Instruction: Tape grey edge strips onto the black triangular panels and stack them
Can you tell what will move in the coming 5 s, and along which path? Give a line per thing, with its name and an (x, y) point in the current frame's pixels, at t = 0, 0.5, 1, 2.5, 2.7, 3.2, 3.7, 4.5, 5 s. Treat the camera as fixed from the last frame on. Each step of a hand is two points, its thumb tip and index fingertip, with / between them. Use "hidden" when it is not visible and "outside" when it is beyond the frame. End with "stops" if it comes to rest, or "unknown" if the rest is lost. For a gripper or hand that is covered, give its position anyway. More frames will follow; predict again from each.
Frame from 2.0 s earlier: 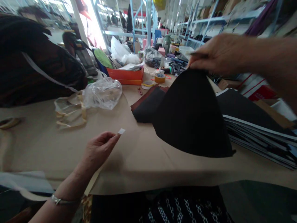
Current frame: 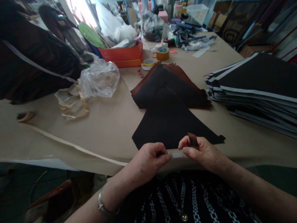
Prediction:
long grey adhesive tape strip: (175, 155) (176, 156) (181, 141) (167, 145) (158, 148) (132, 153) (129, 153) (101, 156) (91, 160)
yellow-handled blade: (193, 141) (190, 146) (229, 132) (208, 137) (212, 136) (212, 134) (205, 135) (148, 140) (145, 156)
left hand: (171, 157)/(165, 163) (175, 158)/(170, 166) (161, 140)/(153, 147) (142, 146)/(138, 152) (108, 151)/(103, 157) (44, 161)/(33, 170) (39, 160)/(20, 171) (54, 147)/(53, 151) (127, 152)/(127, 150)
right hand: (180, 152)/(180, 153) (183, 156)/(186, 158) (224, 138)/(226, 142) (201, 141)/(203, 142) (202, 140)/(202, 141) (203, 139)/(205, 140) (199, 140)/(198, 140) (138, 136)/(136, 137) (139, 151)/(143, 156)

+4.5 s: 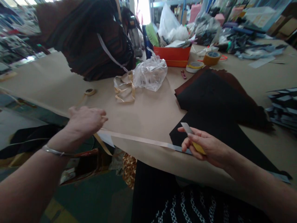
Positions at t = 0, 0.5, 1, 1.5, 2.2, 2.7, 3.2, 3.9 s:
black triangular panel: (218, 130) (218, 130) (218, 130) (218, 130) (214, 131) (225, 174) (228, 168) (228, 168)
long grey adhesive tape strip: (139, 139) (131, 139) (126, 139) (132, 144) (143, 147) (154, 140) (162, 140) (210, 137)
yellow-handled blade: (194, 140) (186, 155) (182, 160) (184, 168) (244, 121) (262, 137) (295, 168) (282, 131)
left hand: (113, 119)/(110, 122) (165, 144)/(164, 142) (166, 143)/(162, 144) (181, 155)/(177, 161) (182, 142)/(177, 148) (191, 144)/(187, 150) (214, 156)/(207, 162) (187, 136)/(179, 141)
right hand: (186, 134)/(179, 134) (180, 148)/(182, 154) (179, 152)/(172, 144) (178, 153)/(172, 146) (233, 124)/(237, 126) (256, 198)/(259, 208) (271, 174)/(259, 168) (270, 137)/(275, 141)

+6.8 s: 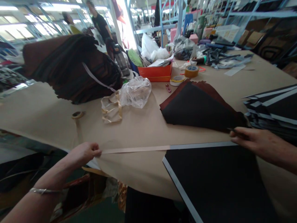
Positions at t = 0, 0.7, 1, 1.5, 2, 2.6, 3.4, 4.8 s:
long grey adhesive tape strip: (160, 148) (130, 150) (132, 151) (115, 156) (114, 158) (116, 160) (106, 171) (159, 139)
yellow-handled blade: hidden (173, 145) (172, 148) (188, 148) (178, 156) (175, 160) (177, 159) outside
left hand: (100, 151)/(96, 157) (95, 149)/(87, 155) (96, 147)/(94, 142) (163, 154)/(160, 150) (162, 148)/(160, 143) (166, 149)/(163, 149) (161, 150)/(159, 152) (157, 144)/(155, 146)

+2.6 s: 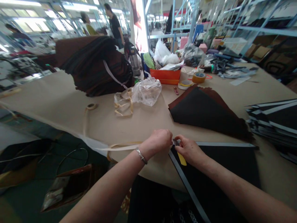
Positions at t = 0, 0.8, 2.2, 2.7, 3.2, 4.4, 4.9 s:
black triangular panel: (216, 180) (216, 180) (216, 180) (257, 154) outside outside outside
black triangular panel: (203, 111) (203, 111) (203, 111) (203, 111) (203, 111) (203, 108) (220, 138)
long grey adhesive tape strip: (128, 147) (120, 155) (167, 134) (166, 134) (165, 134) (166, 134) (192, 149)
yellow-handled blade: (180, 154) (181, 153) outside outside outside (243, 118) (274, 189)
left hand: (172, 143)/(170, 143) (168, 144)/(165, 146) (165, 138)/(162, 140) unknown
right hand: (177, 147)/(174, 142) (177, 148)/(174, 144) (291, 214)/(283, 215) outside/(294, 139) outside (242, 119)/(238, 120) (284, 185)/(264, 179)

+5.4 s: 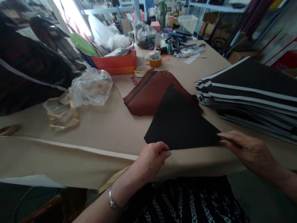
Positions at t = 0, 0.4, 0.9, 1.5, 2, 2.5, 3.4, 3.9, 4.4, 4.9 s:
long grey adhesive tape strip: (125, 155) (177, 152) (189, 143) (188, 143) (188, 143) (184, 143) (148, 150) (144, 152) (139, 152) (116, 151)
yellow-handled blade: (228, 142) (187, 145) (231, 131) (231, 131) (231, 133) (223, 127) (222, 128) (223, 128) (192, 134) (158, 141)
left hand: (170, 153)/(170, 157) (174, 153)/(171, 161) (164, 146)/(158, 154) (161, 144)/(156, 152) (161, 144)/(156, 152) (161, 143)/(157, 151) (84, 153)/(74, 160) unknown
right hand: (222, 144)/(216, 138) (179, 154)/(181, 155) (226, 140)/(228, 142) (233, 141)/(233, 141) (234, 139)/(233, 141) (215, 129)/(217, 135) (210, 133)/(213, 135) (212, 134)/(214, 134) unknown

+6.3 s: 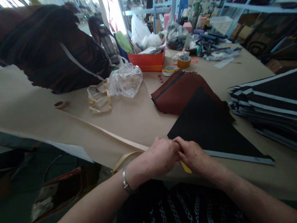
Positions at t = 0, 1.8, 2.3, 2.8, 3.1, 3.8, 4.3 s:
black triangular panel: (209, 125) (205, 137) (208, 166) (222, 179) stops
long grey adhesive tape strip: (132, 144) (127, 165) (172, 147) (200, 157) (196, 155) (200, 135) (196, 134)
yellow-handled blade: (185, 165) (225, 121) (232, 185) (244, 149) (216, 147) (262, 129) (251, 130)
left hand: (175, 153)/(173, 157) (171, 148)/(168, 153) (171, 145)/(166, 150) (196, 158)/(186, 163) (194, 157)/(186, 161) (174, 135)/(166, 140) (167, 133)/(159, 136)
right hand: (178, 154)/(172, 149) (218, 127)/(222, 129) (237, 197)/(244, 204) (227, 162)/(217, 156) (203, 158)/(201, 157) (251, 136)/(253, 138) (242, 136)/(246, 141)

